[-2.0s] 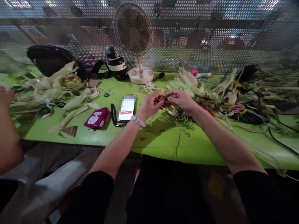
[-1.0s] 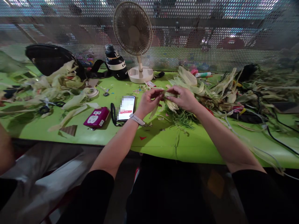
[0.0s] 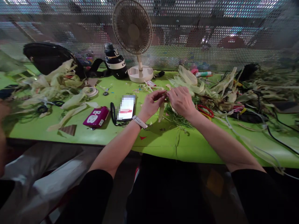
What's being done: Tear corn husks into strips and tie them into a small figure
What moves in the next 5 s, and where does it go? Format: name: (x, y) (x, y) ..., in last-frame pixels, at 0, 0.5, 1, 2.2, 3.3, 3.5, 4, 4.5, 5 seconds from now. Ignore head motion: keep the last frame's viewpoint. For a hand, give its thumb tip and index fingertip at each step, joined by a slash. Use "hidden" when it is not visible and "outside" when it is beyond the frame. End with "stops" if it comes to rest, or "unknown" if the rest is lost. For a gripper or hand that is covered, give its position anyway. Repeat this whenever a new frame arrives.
left hand: (167, 96)/(167, 93) (166, 93)/(159, 90) (166, 94)/(160, 90) (165, 94)/(161, 92) (165, 95)/(161, 92) (164, 94)/(161, 93) (163, 96)/(158, 92) (164, 93)/(160, 94) (166, 91)/(163, 98)
right hand: (168, 94)/(166, 96) (168, 92)/(166, 94) (168, 93)/(166, 97) (167, 96)/(165, 98) (168, 94)/(164, 95) (167, 95)/(163, 94) (167, 97)/(164, 97) (169, 92)/(166, 88) (165, 96)/(165, 96)

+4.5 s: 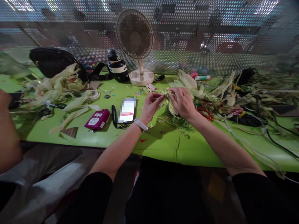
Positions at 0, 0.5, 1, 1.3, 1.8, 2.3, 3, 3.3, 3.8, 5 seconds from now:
pale green corn husk strips: (166, 96) (167, 100) (169, 103) (170, 104) (173, 104) (173, 109) (168, 101) (168, 99) (165, 95) (168, 96)
left hand: (164, 96)/(161, 97) (166, 94)/(163, 101) (170, 100)/(165, 105) (167, 101)/(164, 105) (181, 110)/(177, 117) (171, 98)/(177, 102) (165, 92)/(166, 97) (163, 91)/(169, 92) (161, 91)/(167, 93) (170, 95)/(164, 105)
right hand: (169, 96)/(166, 91) (165, 99)/(165, 99) (165, 96)/(169, 99) (164, 97)/(167, 96) (167, 90)/(169, 90) (179, 81)/(177, 89) (165, 97)/(170, 101) (167, 91)/(170, 97) (168, 91)/(170, 95) (168, 91)/(171, 93)

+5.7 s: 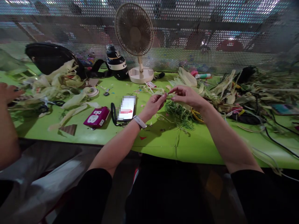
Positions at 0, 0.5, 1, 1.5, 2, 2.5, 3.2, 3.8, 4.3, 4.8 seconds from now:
pale green corn husk strips: (168, 95) (171, 102) (170, 103) (171, 101) (170, 100) (170, 102) (172, 99) (170, 95) (165, 96) (164, 98)
left hand: (170, 93)/(162, 104) (174, 101)/(168, 107) (177, 103)/(167, 114) (166, 92)/(171, 96) (168, 95)/(171, 99) (168, 92)/(163, 100) (172, 96)/(167, 101) (166, 91)/(166, 95) (163, 91)/(163, 91) (162, 90)/(162, 91)
right hand: (169, 98)/(169, 93) (164, 95)/(164, 96) (161, 97)/(164, 99) (167, 105)/(172, 101) (169, 104)/(172, 103) (168, 103)/(174, 102) (170, 93)/(172, 92) (169, 91)/(171, 89) (165, 101)/(168, 104) (165, 103)/(170, 107)

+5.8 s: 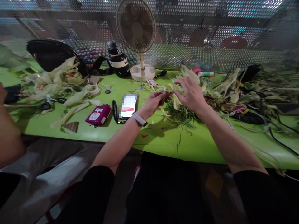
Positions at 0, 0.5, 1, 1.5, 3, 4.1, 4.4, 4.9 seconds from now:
pale green corn husk strips: (171, 95) (171, 95) (168, 94) (171, 99) (170, 93) (164, 97) (164, 97) (166, 95)
left hand: (168, 91)/(169, 94) (171, 93)/(168, 94) (169, 94)/(166, 94) (173, 102)/(169, 99) (171, 94)/(170, 100) (166, 89)/(165, 90) stops
right hand: (172, 89)/(172, 85) (172, 96)/(171, 98) (172, 97)/(172, 97) (163, 92)/(163, 93) (170, 86)/(176, 92) (157, 102)/(166, 107) (159, 103)/(167, 107) (169, 98)/(170, 97)

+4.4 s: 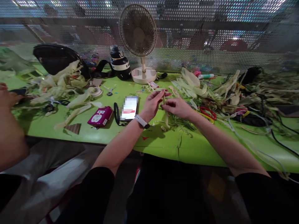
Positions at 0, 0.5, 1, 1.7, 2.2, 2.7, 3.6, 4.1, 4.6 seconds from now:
pale green corn husk strips: (165, 99) (167, 97) (168, 95) (168, 95) (170, 95) (171, 99) (171, 100) (172, 100) (170, 101)
left hand: (165, 90)/(165, 92) (166, 91)/(166, 94) (168, 93)/(165, 95) (169, 96)/(166, 97) (167, 96)/(166, 98) (175, 101)/(166, 103) (176, 105)/(171, 107) (174, 99)/(173, 102) (172, 96)/(168, 100)
right hand: (160, 105)/(168, 109) (170, 100)/(171, 99) (167, 95)/(173, 102) (169, 98)/(173, 103) (172, 96)/(174, 100) (173, 95)/(170, 96) (167, 91)/(168, 99) (171, 87)/(169, 94) (172, 96)/(173, 100)

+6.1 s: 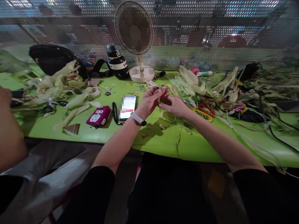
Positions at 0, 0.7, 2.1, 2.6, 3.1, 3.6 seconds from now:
left hand: (164, 91)/(162, 87) (163, 92)/(163, 90) (164, 90)/(162, 89) (161, 93)/(160, 92) (163, 92)/(163, 91) (168, 94)/(166, 94)
right hand: (159, 105)/(161, 104) (163, 102)/(165, 103) (156, 105)/(158, 103) (164, 95)/(168, 100) (167, 94)/(170, 99) (164, 93)/(168, 99)

